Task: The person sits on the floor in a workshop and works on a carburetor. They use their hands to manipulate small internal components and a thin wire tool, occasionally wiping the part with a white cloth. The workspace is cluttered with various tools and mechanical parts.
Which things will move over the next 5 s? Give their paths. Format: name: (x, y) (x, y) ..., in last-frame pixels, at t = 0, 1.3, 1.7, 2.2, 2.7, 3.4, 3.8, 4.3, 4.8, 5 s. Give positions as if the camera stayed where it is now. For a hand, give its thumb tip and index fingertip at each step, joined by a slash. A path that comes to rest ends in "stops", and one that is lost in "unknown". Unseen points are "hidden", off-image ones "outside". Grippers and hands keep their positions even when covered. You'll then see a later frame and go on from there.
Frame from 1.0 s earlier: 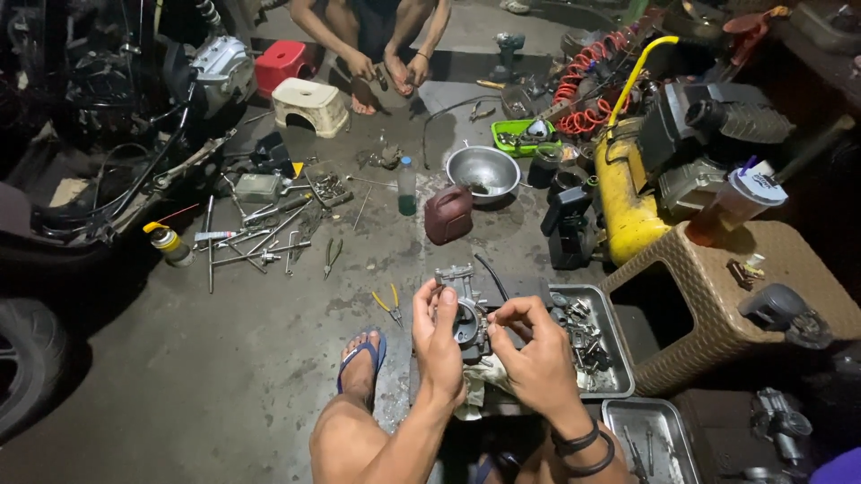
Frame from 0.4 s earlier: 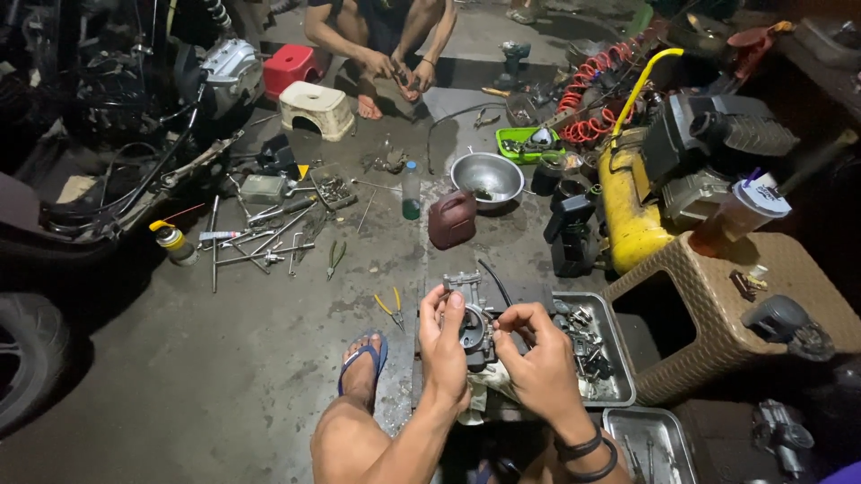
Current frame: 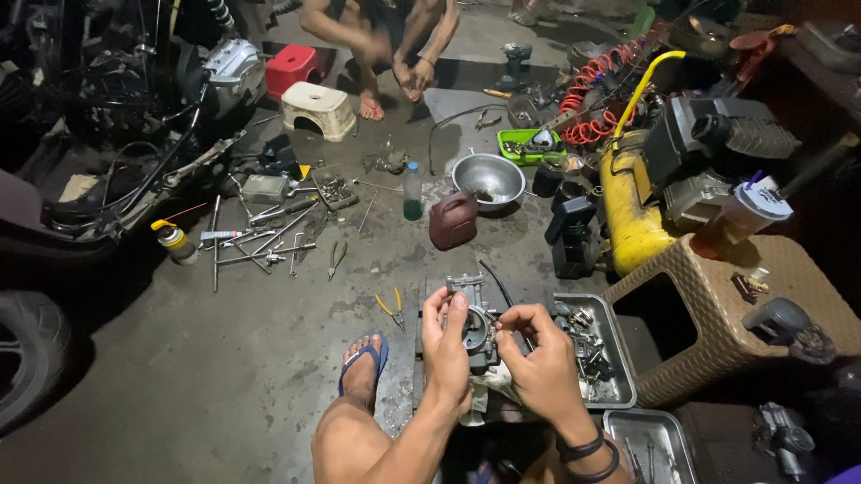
right hand: (502, 332)/(502, 323) (517, 325)/(519, 315) stops

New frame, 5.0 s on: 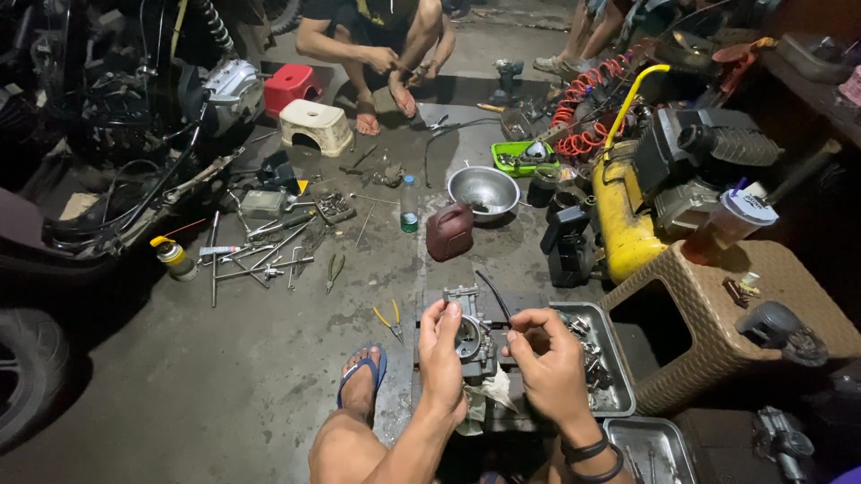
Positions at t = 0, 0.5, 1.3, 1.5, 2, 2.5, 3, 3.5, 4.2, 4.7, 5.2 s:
silver metal carburetor: (470, 337) (469, 337) (467, 337) (465, 337) (465, 337) (466, 337) (456, 352) (458, 354) (454, 345) (460, 345) (478, 354)
thin black wire tool: (500, 325) (500, 325) (502, 326) (501, 326) (502, 326) (510, 326) (524, 324) stops
left hand: (453, 308)/(451, 301) (453, 308)/(450, 300) (436, 310)/(443, 299) (429, 310)/(450, 302) (426, 309)/(449, 299) (420, 308)/(454, 303) (390, 327)/(469, 310) (389, 329)/(473, 314) (390, 322)/(473, 309) (398, 321)/(462, 309) (439, 345)/(470, 313)
right hand: (511, 333)/(512, 325) (512, 332)/(513, 325) (513, 333)/(515, 324) (513, 333)/(514, 324) (513, 333)/(515, 325) (521, 331)/(523, 320) (544, 321)/(551, 312) stops

